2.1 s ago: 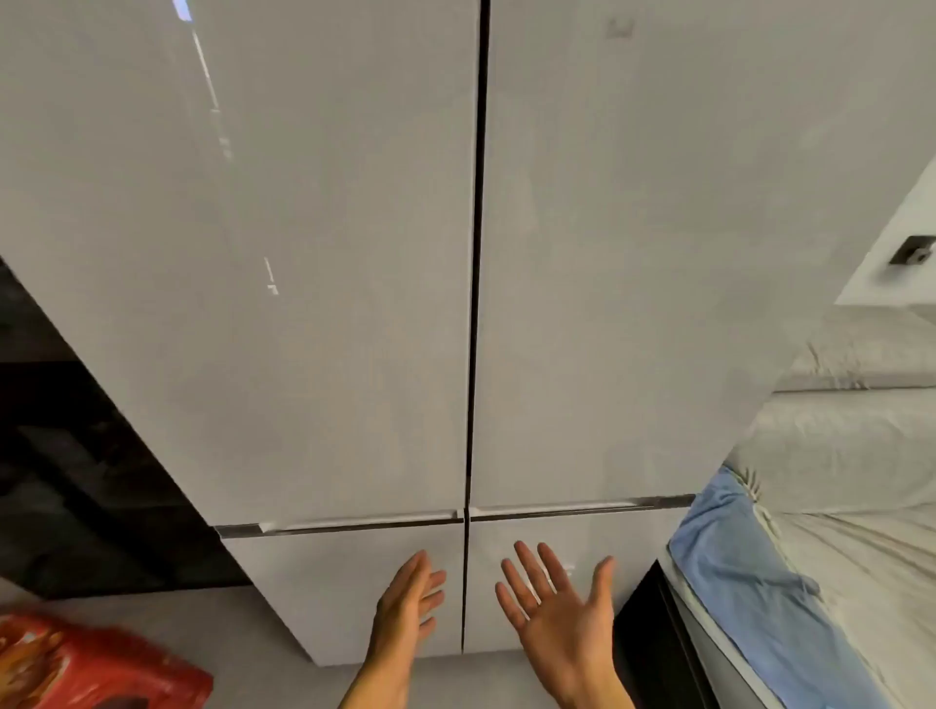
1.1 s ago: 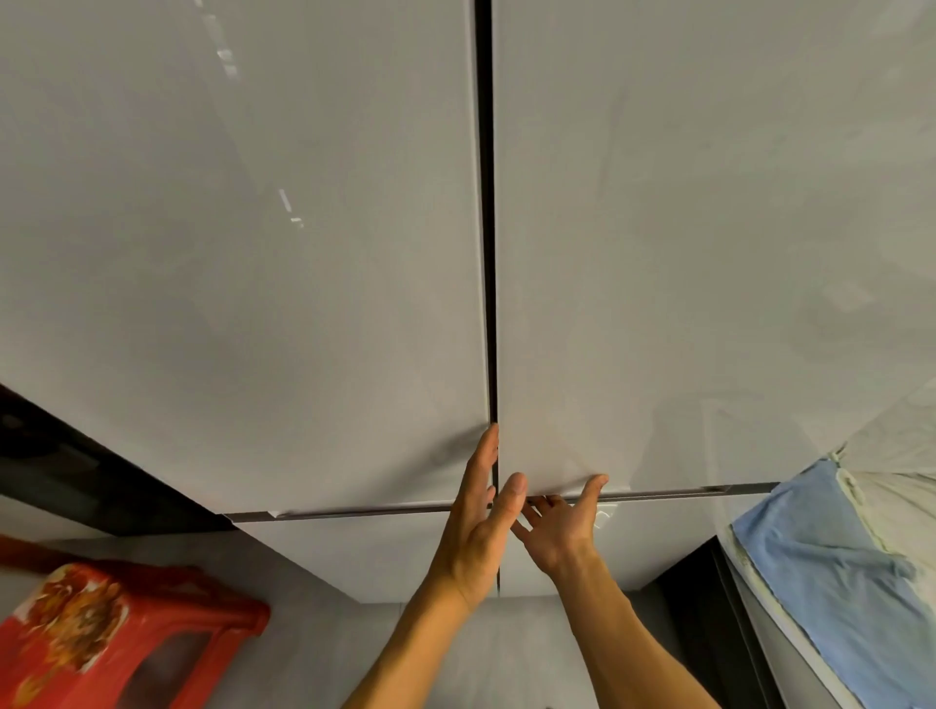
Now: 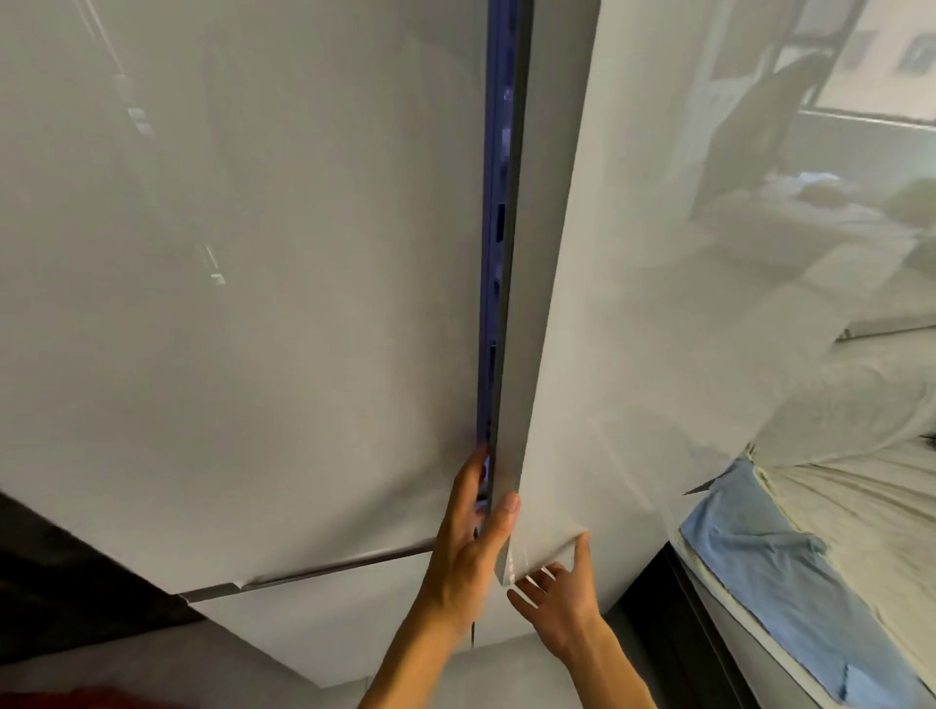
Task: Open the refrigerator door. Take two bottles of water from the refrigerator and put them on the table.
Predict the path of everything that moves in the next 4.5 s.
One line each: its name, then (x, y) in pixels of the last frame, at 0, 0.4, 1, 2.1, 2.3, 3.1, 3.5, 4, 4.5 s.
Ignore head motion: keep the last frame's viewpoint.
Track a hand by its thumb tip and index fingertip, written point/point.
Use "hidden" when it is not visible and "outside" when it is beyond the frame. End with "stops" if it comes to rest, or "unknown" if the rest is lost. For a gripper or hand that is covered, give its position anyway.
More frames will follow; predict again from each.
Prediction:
right upper refrigerator door: (695, 263) (821, 269) outside outside (756, 459) stops
left upper refrigerator door: (263, 285) (263, 285) (263, 285) (263, 285) (263, 285) (241, 296) (226, 307) (210, 303) outside

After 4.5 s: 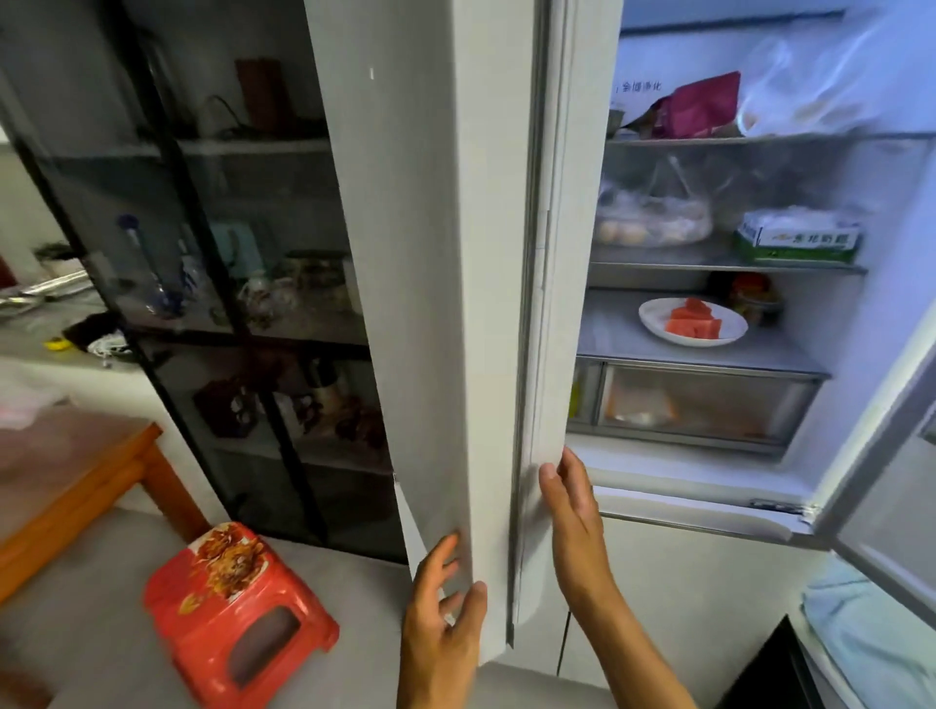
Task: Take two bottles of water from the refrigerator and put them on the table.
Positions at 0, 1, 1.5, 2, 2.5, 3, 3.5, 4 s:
left upper refrigerator door: (461, 292) (166, 246) (159, 224) (145, 217) (159, 188) stops
red-capped water bottle with landscape label: hidden (147, 377) (147, 377) (147, 377) (157, 370) (163, 379) (148, 365) outside
blue-capped water bottle: hidden (205, 335) (205, 335) (205, 335) (205, 335) (235, 347) (223, 336) (72, 367)
left hand: (482, 583)/(461, 535) (182, 512)/(91, 472) (104, 452)/(48, 420) (96, 465)/(19, 433) (193, 363)/(107, 308) (209, 384)/(129, 336) (196, 366)/(114, 322) (36, 424)/outside
right hand: (542, 465)/(539, 440) (133, 580)/(174, 509) (203, 495)/(195, 410) (208, 500)/(194, 415) (167, 323)/(184, 240) (198, 375)/(226, 295) (180, 361)/(215, 290) (9, 414)/(46, 311)

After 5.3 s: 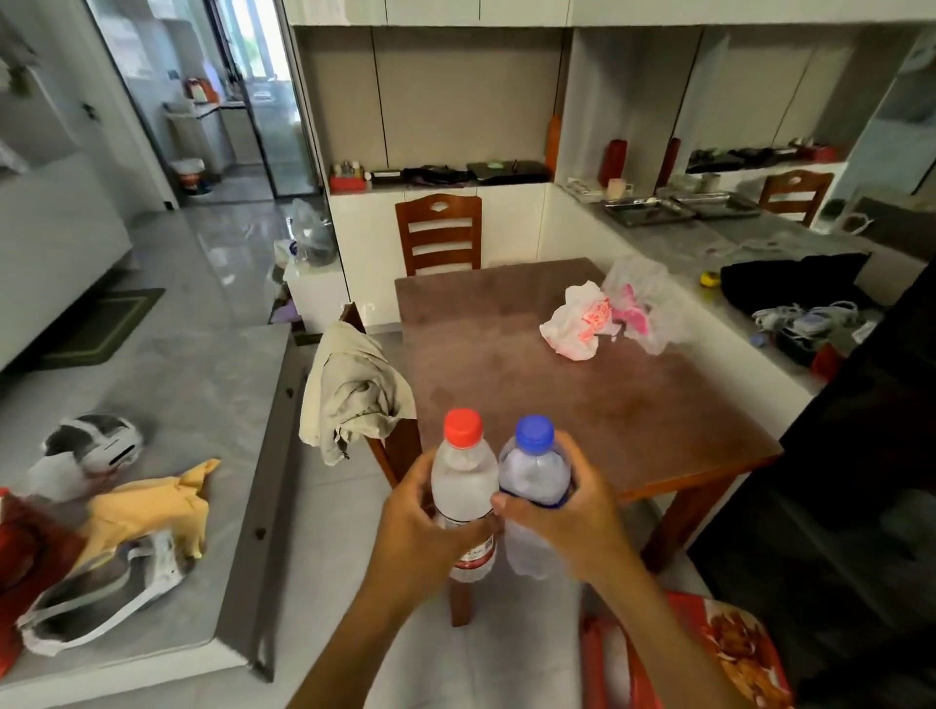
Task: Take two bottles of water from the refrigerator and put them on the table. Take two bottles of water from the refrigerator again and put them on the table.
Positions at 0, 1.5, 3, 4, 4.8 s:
red-capped water bottle with landscape label: (465, 497) (480, 399) stops
blue-capped water bottle: (534, 494) (511, 394) stops
left hand: (496, 517)/(466, 450) (496, 397)/(473, 378) (515, 432)/(506, 385) unknown
right hand: (493, 493)/(518, 438) (501, 400)/(508, 375) (533, 411)/(598, 387) unknown

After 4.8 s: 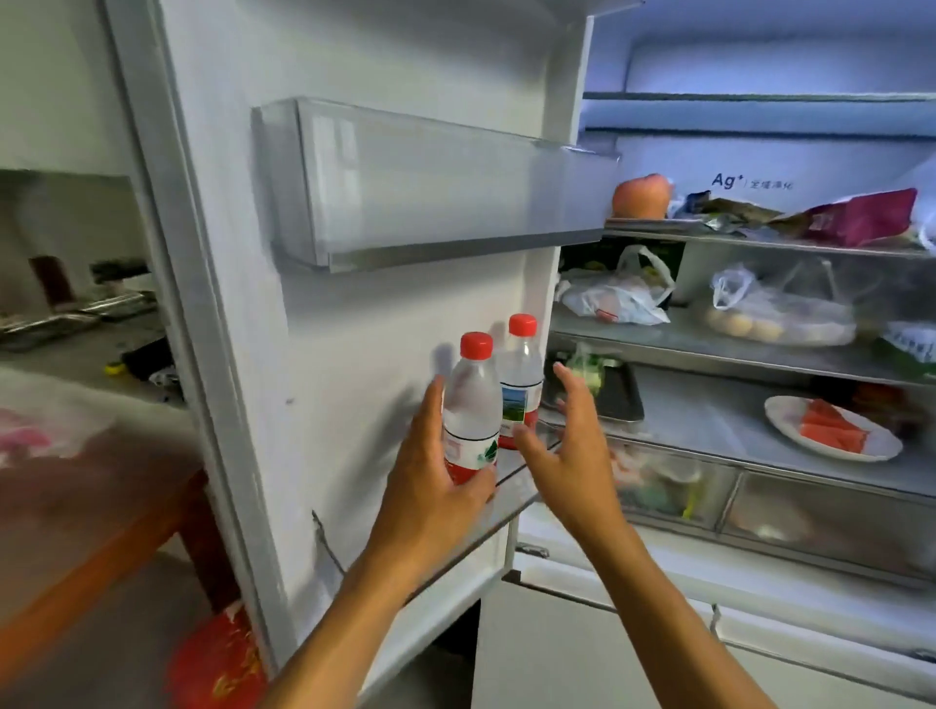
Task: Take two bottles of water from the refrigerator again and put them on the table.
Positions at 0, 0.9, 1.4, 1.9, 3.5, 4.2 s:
red-capped water bottle with red and white label: (471, 412) (496, 388) outside outside outside outside
red-capped water bottle with landscape label: (519, 383) (552, 343) (229, 631) outside outside outside
left hand: (504, 456)/(450, 372) (542, 433)/(482, 347) outside unknown
right hand: (512, 424)/(549, 362) (526, 405)/(547, 318) outside/(199, 578) outside outside outside

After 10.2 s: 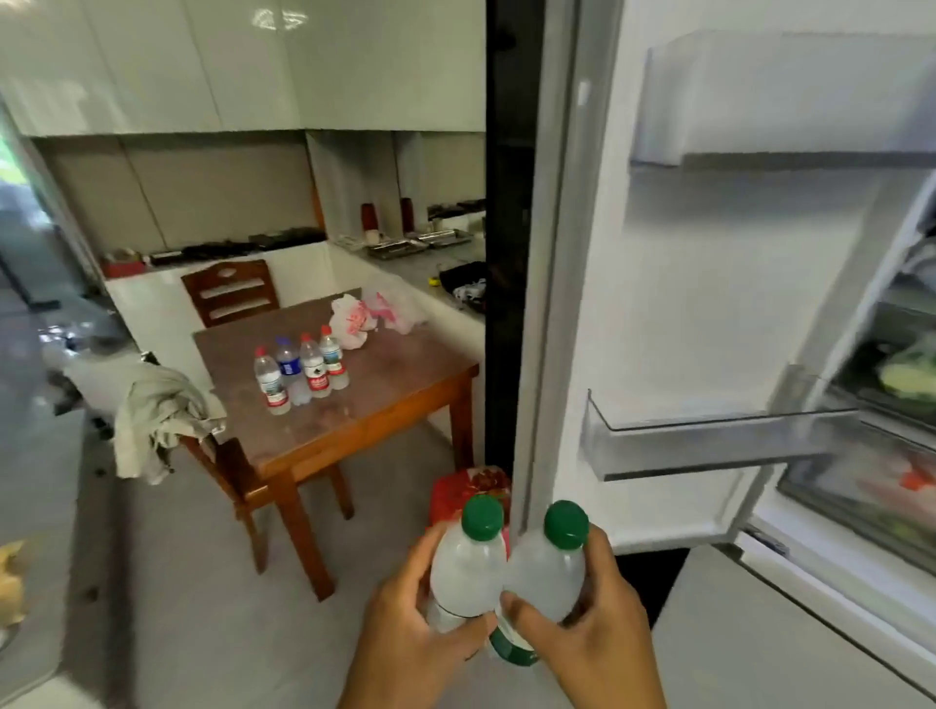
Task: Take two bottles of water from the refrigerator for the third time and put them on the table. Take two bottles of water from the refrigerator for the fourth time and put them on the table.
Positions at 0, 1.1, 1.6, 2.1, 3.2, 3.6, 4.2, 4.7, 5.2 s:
green-capped water bottle: (467, 573) hidden hidden (277, 399) (281, 409) (280, 409) (283, 403) (283, 403) hidden
green-capped water bottle: (541, 582) hidden (302, 375) (301, 384) (302, 387) (301, 384) (299, 385) (299, 385) hidden

